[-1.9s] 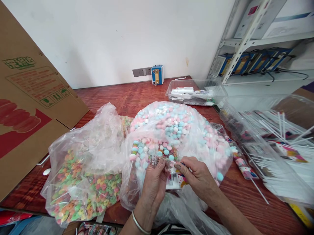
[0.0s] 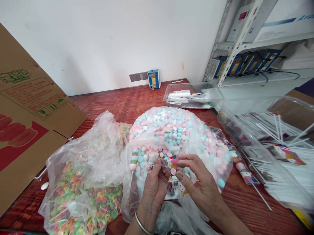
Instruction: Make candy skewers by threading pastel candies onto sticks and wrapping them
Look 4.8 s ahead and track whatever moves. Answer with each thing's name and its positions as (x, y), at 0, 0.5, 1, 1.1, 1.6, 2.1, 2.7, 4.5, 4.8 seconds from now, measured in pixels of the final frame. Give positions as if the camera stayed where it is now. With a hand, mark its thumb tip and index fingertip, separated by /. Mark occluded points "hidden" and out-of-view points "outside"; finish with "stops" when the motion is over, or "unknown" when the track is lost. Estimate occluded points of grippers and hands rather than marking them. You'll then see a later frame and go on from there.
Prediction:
pastel candy skewer: (134, 160) (134, 160) (134, 160) (134, 160) (134, 160) (134, 160) (134, 160) (175, 180) (176, 181)
clear printed candy wrapper: (166, 163) (168, 166) (168, 165) (165, 164) (165, 164) (164, 166) (129, 171) (136, 174) (142, 173)
left hand: (160, 160)/(160, 160) (170, 163)/(168, 164) (168, 161)/(167, 164) (165, 161)/(164, 163) (161, 161)/(164, 161) (163, 162)/(163, 163) (132, 167)/(130, 167) (141, 165)/(140, 167) (147, 165)/(146, 168)
right hand: (179, 171)/(176, 164) (177, 162)/(174, 172) (181, 161)/(173, 163) (186, 160)/(177, 157) (170, 174)/(167, 165) (171, 172)/(167, 162) (169, 166)/(164, 163) (209, 206)/(197, 193) unknown

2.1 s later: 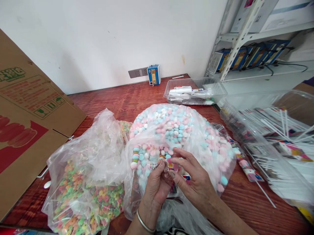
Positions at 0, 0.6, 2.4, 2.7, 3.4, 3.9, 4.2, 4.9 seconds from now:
pastel candy skewer: (135, 159) (135, 159) (177, 180) (178, 181) (180, 183) (174, 181) (171, 178) (169, 172)
clear printed candy wrapper: (166, 165) (130, 171) (138, 172) (143, 171) (156, 169) (159, 168) (158, 165) (157, 159)
left hand: (164, 160)/(164, 162) (133, 167)/(131, 166) (141, 165)/(141, 166) (148, 165)/(148, 167) (159, 162)/(157, 164) (156, 154)/(158, 154) (157, 153)/(161, 154) (155, 151)/(163, 154)
right hand: (173, 171)/(169, 161) (171, 165)/(165, 162) (213, 205)/(200, 192) unknown

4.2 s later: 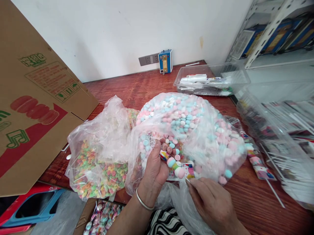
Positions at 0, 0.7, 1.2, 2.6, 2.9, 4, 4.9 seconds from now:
pastel candy skewer: (172, 163) (170, 158) (171, 155) (171, 152) (171, 151) (171, 153) (177, 150)
clear printed candy wrapper: (160, 150) (160, 145) (163, 143) (163, 143) (165, 144) (168, 149) (174, 147)
left hand: (160, 139)/(164, 140) (158, 138)/(166, 141) (165, 139)/(171, 144) (162, 135)/(168, 138) (166, 137)/(168, 137) (159, 134)/(165, 137) (175, 139)/(176, 139)
right hand: (191, 185)/(189, 187) (187, 180)/(182, 177) (185, 169)/(183, 178) (188, 171)/(181, 166) (186, 169)/(181, 162) (188, 173)/(182, 173) (188, 165)/(186, 174)

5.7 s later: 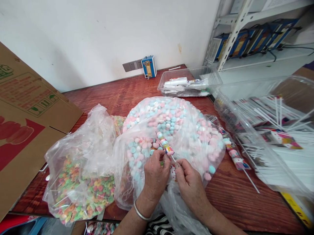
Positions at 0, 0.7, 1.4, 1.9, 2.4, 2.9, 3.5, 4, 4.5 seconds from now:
pastel candy skewer: (165, 144) (159, 158) (157, 149) (159, 141) (155, 141) (159, 142) (168, 152) (165, 149) (167, 152)
clear printed candy wrapper: (165, 144) (158, 157) (156, 148) (158, 140) (153, 140) (158, 140) (167, 148) (164, 148) (166, 150)
left hand: (168, 156)/(167, 153) (152, 144)/(156, 139) (161, 151)/(170, 150) (162, 149)/(166, 144) (164, 147)/(165, 145) (166, 152)/(168, 151) (177, 164)/(174, 162) (179, 164)/(173, 157) unknown
right hand: (176, 165)/(172, 169) (172, 167)/(167, 168) (172, 167)/(167, 169) (171, 160)/(169, 168) (166, 154)/(163, 155) (164, 155)/(167, 164) (178, 171)/(177, 180) (230, 176)/(229, 171) outside

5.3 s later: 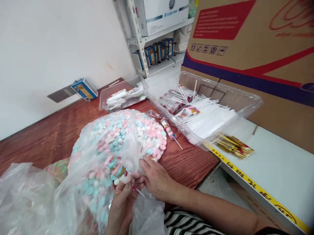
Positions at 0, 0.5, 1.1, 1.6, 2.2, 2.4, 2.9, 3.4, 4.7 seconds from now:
pastel candy skewer: (121, 174) (131, 175) (123, 170) (148, 162) (142, 159) (132, 159) (135, 155) (135, 155) hidden
clear printed candy wrapper: (119, 172) (129, 173) (121, 168) (148, 162) (142, 157) (132, 157) (136, 154) (135, 154) hidden
gold twist tie: hidden hidden hidden (140, 164) (137, 173) (135, 170) (133, 169) (134, 168) hidden
left hand: (129, 183)/(131, 182) (140, 184)/(140, 181) (131, 179)/(133, 177) (134, 177)/(140, 173) (135, 172)/(137, 170) (132, 171)/(133, 168) (133, 171)/(134, 169) (132, 172)/(133, 168) (136, 188)/(128, 173)
right hand: (142, 176)/(138, 165) (171, 171)/(168, 170) (176, 163)/(175, 166) (149, 170)/(146, 176) (142, 174)/(141, 181) (139, 173)/(140, 170) (131, 171)/(133, 173) (132, 170)/(138, 173) unknown

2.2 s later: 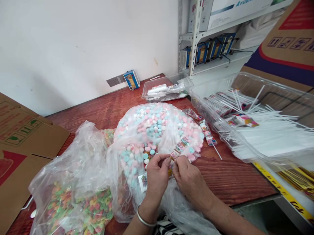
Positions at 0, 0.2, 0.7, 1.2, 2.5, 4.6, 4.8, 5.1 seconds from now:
pastel candy skewer: (179, 149) (170, 146) (174, 144) (174, 144) hidden outside hidden hidden
clear printed candy wrapper: (180, 148) (170, 144) (174, 143) (175, 143) hidden outside hidden hidden
left hand: (170, 158)/(172, 157) (170, 155)/(169, 155) (168, 157)/(169, 155) (168, 157)/(169, 155) (174, 171)/(169, 155) outside unknown
right hand: (177, 163)/(174, 169) (174, 160)/(175, 158) (169, 155)/(169, 159) (171, 154)/(173, 160) unknown

